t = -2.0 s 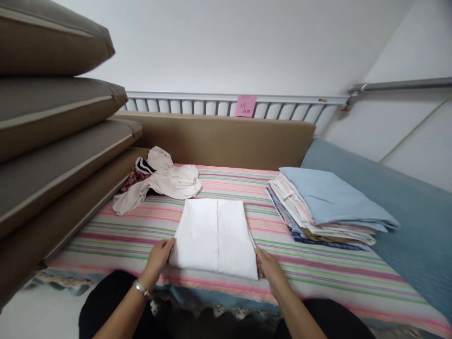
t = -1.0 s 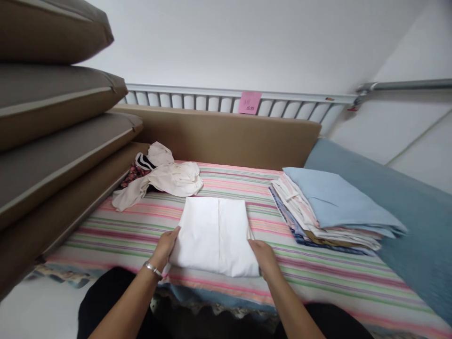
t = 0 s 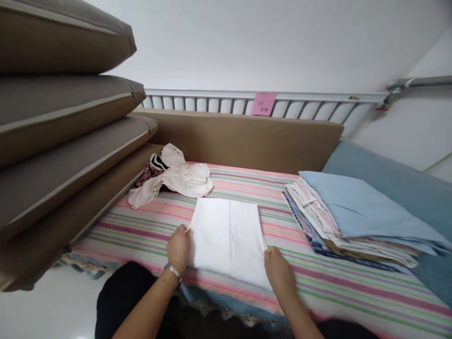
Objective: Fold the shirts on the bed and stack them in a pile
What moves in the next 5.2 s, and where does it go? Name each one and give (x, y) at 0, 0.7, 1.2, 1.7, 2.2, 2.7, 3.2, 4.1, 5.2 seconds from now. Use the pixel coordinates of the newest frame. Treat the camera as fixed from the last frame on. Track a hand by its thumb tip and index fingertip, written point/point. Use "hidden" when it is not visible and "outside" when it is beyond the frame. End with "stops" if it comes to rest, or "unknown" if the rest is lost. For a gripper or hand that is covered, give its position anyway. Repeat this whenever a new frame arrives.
white collared shirt: (227, 240) (228, 238) (228, 232) (215, 243) (238, 248) (239, 250) (234, 248) stops
left hand: (190, 231)/(189, 230) (201, 250)/(200, 235) (180, 248)/(179, 241) unknown
right hand: (268, 250)/(267, 252) (224, 277)/(216, 254) (226, 246)/(214, 236) (224, 223)/(213, 211) (264, 253)/(258, 247) (270, 227)/(271, 224) (291, 262)/(292, 254) (273, 248)/(276, 247) (270, 244)/(276, 251)

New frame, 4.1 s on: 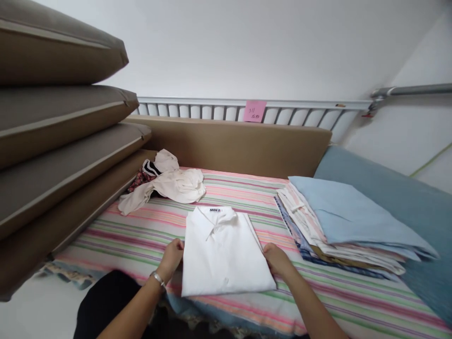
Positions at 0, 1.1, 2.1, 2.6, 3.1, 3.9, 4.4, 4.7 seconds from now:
left hand: (187, 252)/(183, 250) (192, 248)/(188, 259) (186, 250)/(186, 250) (206, 255)/(205, 240) (266, 247)/(257, 245) (224, 200)/(227, 204) (242, 211)/(234, 214) (241, 212)/(233, 215)
right hand: (260, 255)/(263, 254) (257, 250)/(263, 258) (262, 253)/(257, 243) (262, 244)/(255, 240) (266, 255)/(262, 250) (262, 240)/(253, 237) (242, 230)/(238, 220) (240, 231)/(235, 225)

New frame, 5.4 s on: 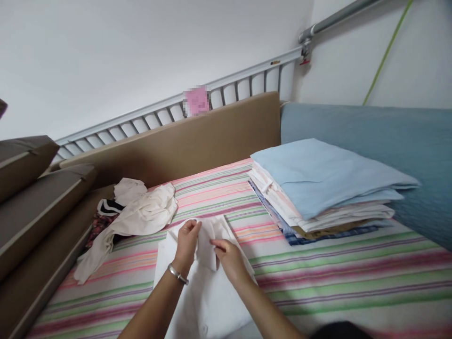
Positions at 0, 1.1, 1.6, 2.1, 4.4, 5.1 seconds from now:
left hand: (202, 222)/(197, 231) (152, 254)/(155, 256) unknown
right hand: (216, 247)/(210, 239) (229, 233)/(226, 231) unknown

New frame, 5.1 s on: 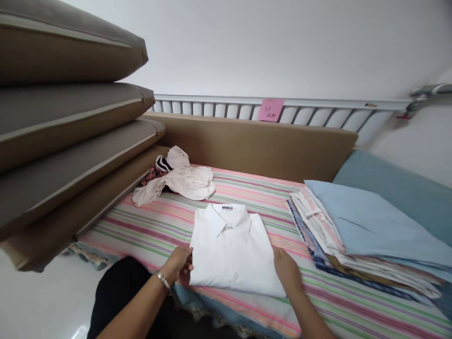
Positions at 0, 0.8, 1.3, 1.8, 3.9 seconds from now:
white collared shirt: (233, 251) (231, 250) (233, 231) (303, 217) (387, 220)
right hand: (276, 248)/(273, 251) (274, 249)/(274, 254) (263, 240)/(263, 240) (322, 229)/(311, 220) (329, 204)/(326, 200)

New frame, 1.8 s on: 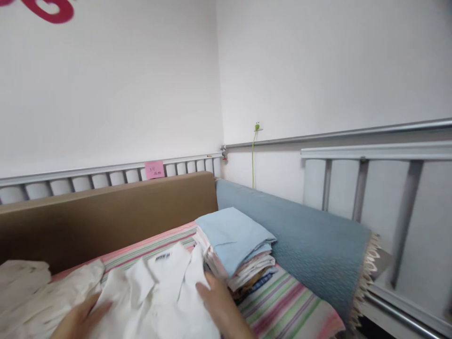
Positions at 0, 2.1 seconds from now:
white collared shirt: (157, 306) (238, 232)
right hand: (197, 286)/(191, 279) (215, 237)/(214, 232)

